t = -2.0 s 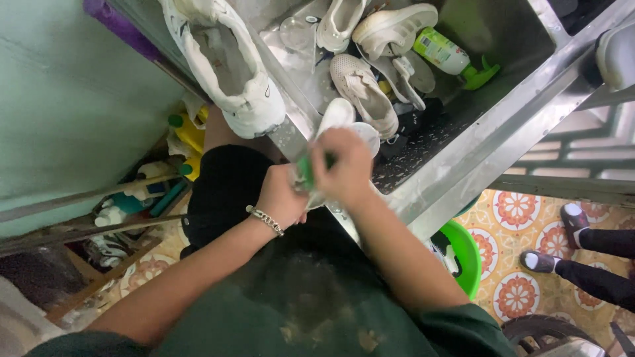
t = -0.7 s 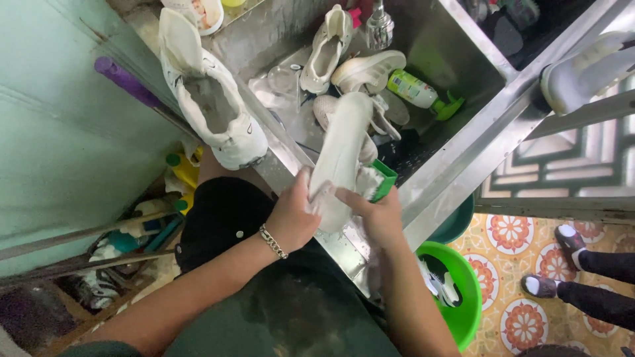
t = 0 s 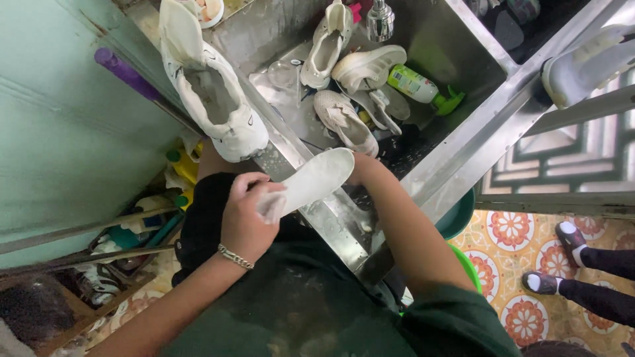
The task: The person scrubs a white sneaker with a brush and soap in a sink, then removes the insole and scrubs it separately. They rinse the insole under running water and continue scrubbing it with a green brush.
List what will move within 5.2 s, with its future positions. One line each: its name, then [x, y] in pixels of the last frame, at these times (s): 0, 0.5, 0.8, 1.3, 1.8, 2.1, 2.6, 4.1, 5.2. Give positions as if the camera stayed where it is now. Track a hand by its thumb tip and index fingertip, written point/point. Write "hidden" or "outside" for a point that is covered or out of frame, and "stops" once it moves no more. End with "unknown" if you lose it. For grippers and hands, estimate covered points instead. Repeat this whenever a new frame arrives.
white insole: [308, 183] [303, 191] [318, 177] [340, 184] [333, 166] [349, 168] [347, 167] [353, 168] [312, 179]
green scrub brush: [372, 155] [369, 144] [348, 171] [372, 157] [319, 179] [321, 188] [323, 187] [318, 188] [335, 166]
left hand: [280, 198]/[279, 190] [294, 215]/[311, 169] [324, 210]/[321, 144] [326, 189]/[335, 172] [307, 195]/[307, 164] [316, 197]/[313, 167] [318, 193]/[316, 163] [314, 184]/[314, 157] [309, 189]/[305, 158]
right hand: [348, 160]/[355, 141] [359, 150]/[364, 127] [331, 179]/[356, 148] [347, 186]/[356, 143] [315, 184]/[321, 170] [317, 193]/[322, 179] [322, 190]/[328, 177] [316, 196]/[321, 179] [317, 175]/[323, 162]

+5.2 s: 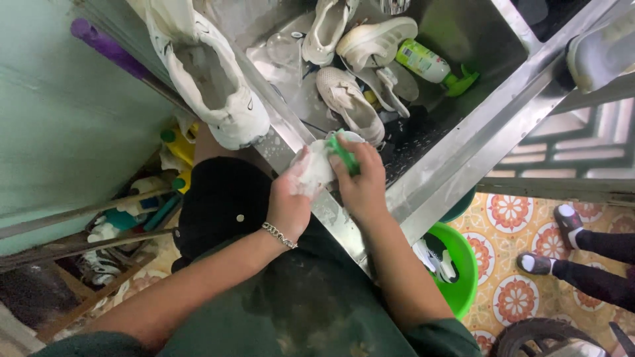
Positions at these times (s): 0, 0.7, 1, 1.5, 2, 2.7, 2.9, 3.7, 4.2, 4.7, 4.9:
white insole: [317, 167] [313, 163] [341, 143] [312, 168] [318, 164] [335, 143] [328, 147] [342, 131] [299, 172] [294, 174] [298, 170]
green scrub brush: [342, 154] [344, 160] [322, 163] [336, 154] [339, 145] [383, 144] [349, 166] [332, 172] [318, 173] [317, 166] [336, 141]
left hand: [314, 178]/[310, 144] [311, 171]/[302, 143] [304, 178]/[303, 149] [306, 185]/[314, 158] [309, 177]/[313, 159] [305, 163]/[300, 143] [311, 172]/[310, 144] [327, 180]/[315, 147] [289, 196]/[284, 174] [282, 203]/[280, 179] [279, 198]/[279, 175]
right hand: [323, 163]/[330, 150] [335, 164]/[340, 149] [315, 171]/[319, 156] [321, 169]/[324, 156] [322, 159]/[326, 145] [377, 152]/[385, 135] [343, 173]/[351, 151] [321, 180]/[327, 163] [313, 182]/[314, 167] [316, 169]/[316, 155] [320, 161]/[319, 144]

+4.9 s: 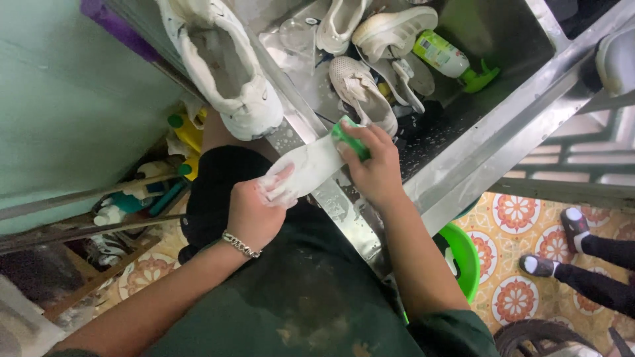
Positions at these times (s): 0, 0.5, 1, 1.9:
white insole: [310, 167] [317, 167] [327, 108] [334, 133]
green scrub brush: [349, 138] [365, 133] hidden hidden
white sneaker with black marks: [223, 67] [223, 67] [222, 64] [240, 83]
left hand: [289, 195]/[290, 170] [277, 168]/[301, 149] [250, 128]/[245, 99] [270, 168]/[266, 176]
right hand: [332, 158]/[332, 141] [356, 146]/[352, 107] [335, 156]/[334, 126] [269, 109]/[272, 115]

